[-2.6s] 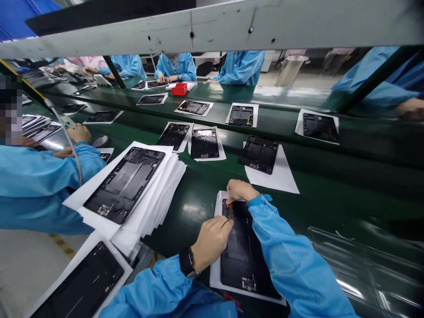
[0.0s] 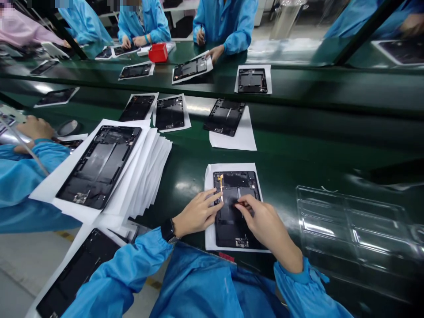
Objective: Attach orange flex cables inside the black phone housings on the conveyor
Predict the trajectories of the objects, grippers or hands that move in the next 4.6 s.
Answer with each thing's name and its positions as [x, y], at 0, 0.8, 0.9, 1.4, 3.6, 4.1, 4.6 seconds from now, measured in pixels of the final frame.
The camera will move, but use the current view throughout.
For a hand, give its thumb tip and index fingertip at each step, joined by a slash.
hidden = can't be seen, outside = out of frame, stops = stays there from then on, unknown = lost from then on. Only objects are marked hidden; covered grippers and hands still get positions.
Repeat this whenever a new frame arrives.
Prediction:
black housing on white paper sheet: [170, 113] [170, 113] [170, 113] [170, 113] hidden [251, 169] [259, 203]
orange flex cable: [221, 188] [226, 187] [227, 188] [227, 186] [214, 112] stops
orange flex cable: hidden hidden hidden hidden [347, 221] [343, 206] [286, 211]
left hand: [215, 213]/[225, 205] [220, 221]/[216, 199] stops
right hand: [239, 205]/[237, 205] [223, 207]/[219, 209] [224, 207]/[220, 208] [220, 207]/[216, 208] unknown

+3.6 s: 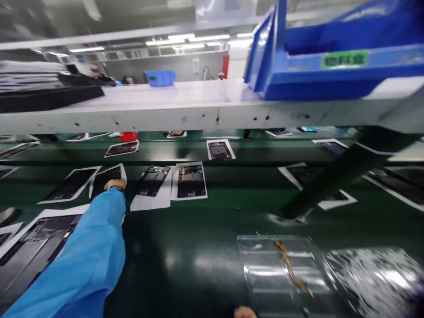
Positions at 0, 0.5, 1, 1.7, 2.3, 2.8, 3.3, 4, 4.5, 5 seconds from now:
black housing on white paper sheet: hidden [194, 233] [211, 270] stops
orange flex cable: [290, 268] [282, 251] [225, 277] [200, 238] [202, 234] [203, 233] [203, 236] [202, 239] stops

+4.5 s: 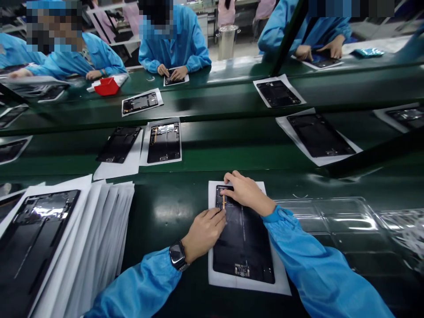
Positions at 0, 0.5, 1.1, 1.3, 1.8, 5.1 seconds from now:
black housing on white paper sheet: [119, 144] [119, 144] [119, 144] [119, 144] [119, 144] [230, 229]
orange flex cable: [223, 201] [224, 203] [227, 203] [227, 203] [228, 201] [158, 137]
left hand: [225, 226]/[226, 220] [218, 236]/[225, 225] [218, 242]/[215, 215] [218, 241]/[215, 217] [219, 243]/[217, 218] [252, 263]/[247, 259]
right hand: [224, 190]/[227, 183] [238, 218]/[240, 222] [224, 225]/[221, 225] [222, 229]/[221, 230] [223, 224]/[222, 223] [365, 282]/[344, 263]

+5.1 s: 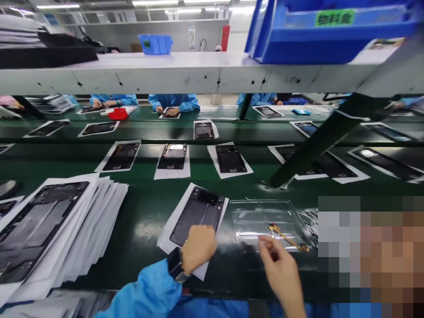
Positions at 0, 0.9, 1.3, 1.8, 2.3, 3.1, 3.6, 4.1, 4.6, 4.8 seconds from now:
black housing on white paper sheet: [197, 216] [203, 231] stops
orange flex cable: [287, 238] [223, 235] [192, 208] [184, 202] [186, 203] [184, 198] [186, 204] stops
left hand: [208, 236]/[206, 236] [198, 229]/[199, 217] [187, 221]/[192, 214] [178, 215]/[179, 218] [182, 214]/[182, 214] [186, 205]/[185, 208] [180, 215]/[187, 212] [183, 217]/[188, 216] [186, 221]/[190, 220] [186, 222]/[190, 220]
right hand: [269, 240]/[266, 236] [226, 233]/[234, 235] [189, 199]/[196, 200] [189, 197]/[188, 198] [190, 198]/[189, 197] [190, 199]/[191, 195] [189, 201]/[193, 194] stops

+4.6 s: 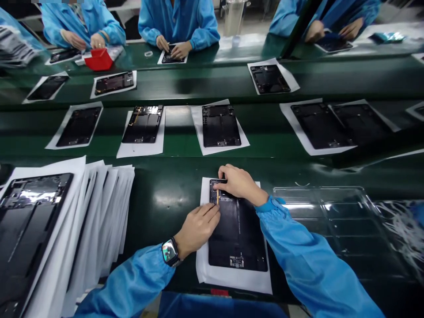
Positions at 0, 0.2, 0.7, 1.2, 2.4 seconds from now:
left hand: [217, 219]/[220, 215] [217, 219]/[221, 214] [217, 224]/[220, 216] [213, 229]/[219, 222] [210, 229]/[213, 203]
right hand: [215, 186]/[222, 180] [215, 186]/[222, 179] [233, 188]/[223, 189] [237, 221]/[232, 217] [212, 220]/[213, 224]

